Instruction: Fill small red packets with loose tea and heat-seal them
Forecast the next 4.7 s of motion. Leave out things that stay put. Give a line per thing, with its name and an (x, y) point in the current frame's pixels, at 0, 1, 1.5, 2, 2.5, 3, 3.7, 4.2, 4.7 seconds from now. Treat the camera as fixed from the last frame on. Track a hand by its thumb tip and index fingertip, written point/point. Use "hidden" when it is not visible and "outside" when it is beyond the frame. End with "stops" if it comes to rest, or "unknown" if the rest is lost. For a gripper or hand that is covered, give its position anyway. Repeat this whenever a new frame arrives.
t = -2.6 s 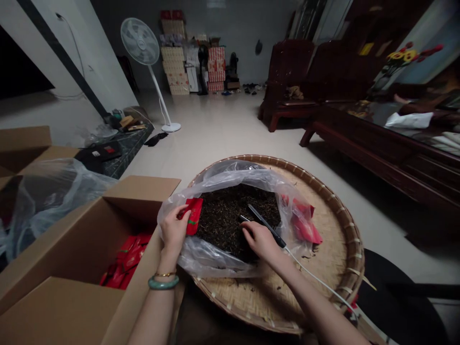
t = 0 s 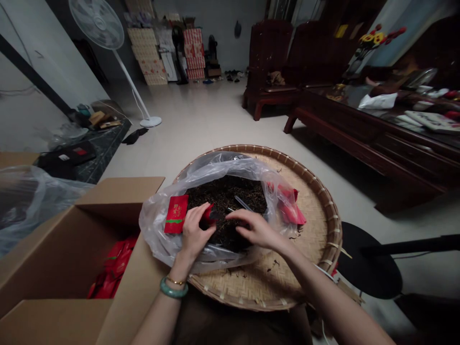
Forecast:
handful of loose tea: hidden hidden hidden (234, 219) (235, 219) (234, 205) (220, 202) hidden hidden
left hand: (212, 220)/(210, 204) (212, 219)/(209, 200) (203, 215)/(207, 200) (202, 212)/(207, 206) (208, 213)/(211, 214) (217, 218)/(221, 216) (212, 216)/(215, 216) stops
right hand: (233, 229)/(224, 219) (229, 234)/(225, 233) (235, 231)/(228, 227) (236, 213)/(232, 209) (239, 209)/(234, 208) (242, 210)/(237, 193) (222, 209)/(213, 192) (216, 213)/(211, 215) (222, 212)/(212, 203)

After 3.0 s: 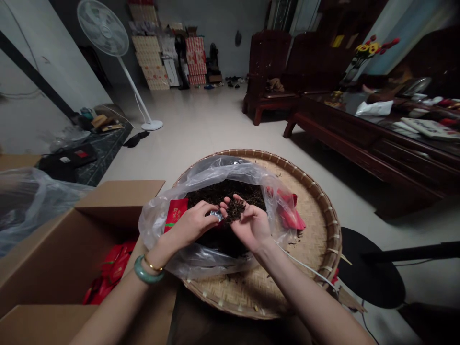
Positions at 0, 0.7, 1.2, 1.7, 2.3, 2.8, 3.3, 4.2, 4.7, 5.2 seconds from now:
red tea packet with green stripe: (214, 220) (212, 223) (213, 224) (214, 222) (215, 222) (212, 228) (215, 228) (221, 229) (221, 239) (219, 232)
handful of loose tea: (234, 210) (221, 206) hidden hidden hidden hidden hidden hidden hidden hidden
left hand: (217, 223)/(221, 221) (212, 221)/(215, 220) (210, 222)/(212, 222) (209, 222)/(212, 221) (210, 225)/(214, 225) (209, 232)/(213, 231) (209, 230)/(213, 230) (232, 240)/(228, 230) (235, 239)/(231, 233) (231, 231)/(226, 227)
right hand: (242, 215)/(237, 198) (222, 214)/(214, 197) (216, 217)/(210, 220) (222, 217)/(212, 207) (219, 215)/(212, 216) (215, 237)/(212, 228) (218, 230)/(221, 228) (219, 216)/(228, 218) (215, 219)/(228, 227) (237, 215)/(238, 207)

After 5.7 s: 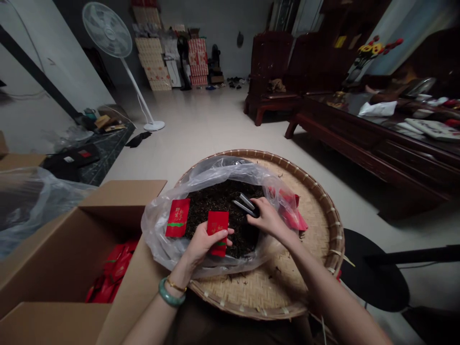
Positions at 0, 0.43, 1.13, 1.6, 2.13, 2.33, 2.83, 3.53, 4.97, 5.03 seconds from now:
red tea packet with green stripe: (218, 232) (224, 234) (226, 238) (226, 234) (226, 238) (226, 237) (225, 231) (230, 225) (225, 225) (223, 224)
black corded heat sealer: (250, 208) (236, 222) (236, 221) (234, 230) (239, 220) (239, 218) (249, 210) hidden (248, 215) (248, 215)
left hand: (230, 231)/(226, 227) (237, 238)/(233, 229) (238, 243)/(234, 240) (238, 241)/(236, 234) (239, 242)/(235, 237) (239, 242)/(236, 237) (236, 236)/(231, 231) (236, 244)/(233, 238) (232, 226)/(230, 221) (229, 225)/(228, 221)
right hand: (248, 216)/(248, 202) (239, 233)/(229, 219) (237, 228)/(228, 222) (241, 237)/(231, 219) (240, 228)/(228, 218) (239, 228)/(229, 217) (247, 218)/(244, 203) (239, 191)/(232, 203) (232, 219)/(235, 219) (235, 215)/(236, 218)

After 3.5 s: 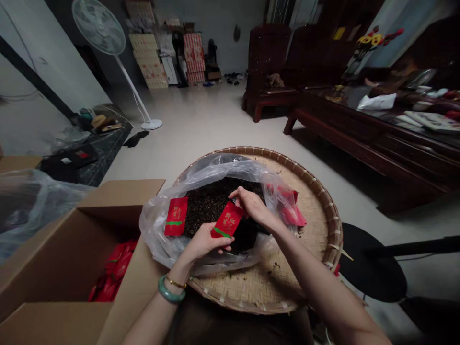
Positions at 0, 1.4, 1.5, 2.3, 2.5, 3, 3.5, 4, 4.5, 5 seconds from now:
red tea packet with green stripe: (176, 216) (176, 216) (176, 216) (178, 216) (178, 216) (183, 218) (205, 227) (203, 231) (203, 227) (219, 219)
left hand: (234, 241)/(231, 236) (229, 224)/(228, 218) (226, 222)/(225, 218) (175, 213)/(171, 205) (176, 213)/(171, 206) (178, 213)/(176, 211) (205, 220)/(199, 217) (203, 221)/(197, 215) (198, 224)/(196, 222) (197, 217)/(191, 204)
right hand: (236, 189)/(229, 201) (230, 217)/(233, 217) (232, 213)/(234, 216) (229, 218)/(231, 221) (229, 225)/(230, 228) (229, 220)/(225, 216) (216, 217)/(208, 202) (211, 216)/(209, 213) (214, 206)/(210, 222) (231, 206)/(225, 209)

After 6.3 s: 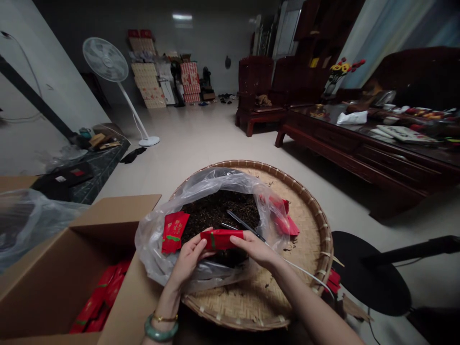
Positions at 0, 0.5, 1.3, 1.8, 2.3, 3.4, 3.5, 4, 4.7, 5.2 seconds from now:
red tea packet with green stripe: (222, 241) (221, 241) (200, 239) (198, 236) (208, 233) (208, 241) (205, 239) (210, 255) (207, 237) (210, 242)
left hand: (209, 240)/(215, 229) (204, 239)/(202, 221) (203, 243)/(199, 227) (201, 242)/(197, 222) (199, 243)/(211, 226) (208, 234)/(219, 231) (203, 230)/(215, 229) (206, 258)/(216, 235) (199, 234)/(199, 215) (201, 236)/(208, 226)
right hand: (228, 239)/(216, 239) (231, 239)/(217, 240) (225, 224)/(218, 226) (216, 253)/(206, 240) (216, 252)/(207, 240) (223, 255)/(215, 243) (225, 253)/(218, 243) (229, 243)/(222, 233) (240, 221)/(231, 224) (235, 225)/(228, 222)

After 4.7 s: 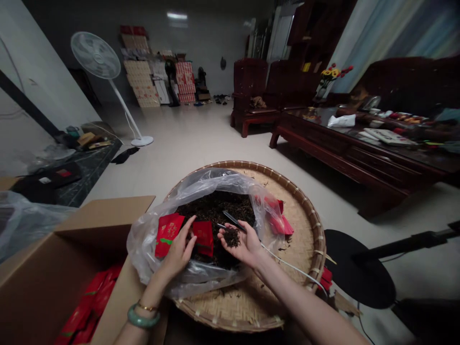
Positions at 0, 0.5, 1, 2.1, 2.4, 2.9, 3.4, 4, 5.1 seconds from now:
red tea packet with green stripe: (203, 239) (206, 245) (206, 246) (207, 252) (206, 252) (205, 252) (208, 249) (207, 252) (212, 245)
handful of loose tea: (231, 237) (231, 239) (231, 235) (211, 229) (207, 233) hidden hidden hidden hidden
left hand: (194, 236)/(194, 217) (197, 239)/(203, 227) (195, 243)/(204, 241) (207, 247)/(209, 249) (205, 248)/(207, 250) (200, 249)/(204, 248) (203, 250)/(207, 249) (199, 251)/(204, 240) (213, 259)/(216, 236)
right hand: (236, 222)/(227, 225) (231, 226)/(224, 223) (232, 225)/(227, 218) (218, 212)/(207, 215) (215, 215)/(200, 222) (217, 224)/(203, 222) (214, 238)/(210, 231) (210, 248)/(209, 253) (216, 234)/(216, 235)

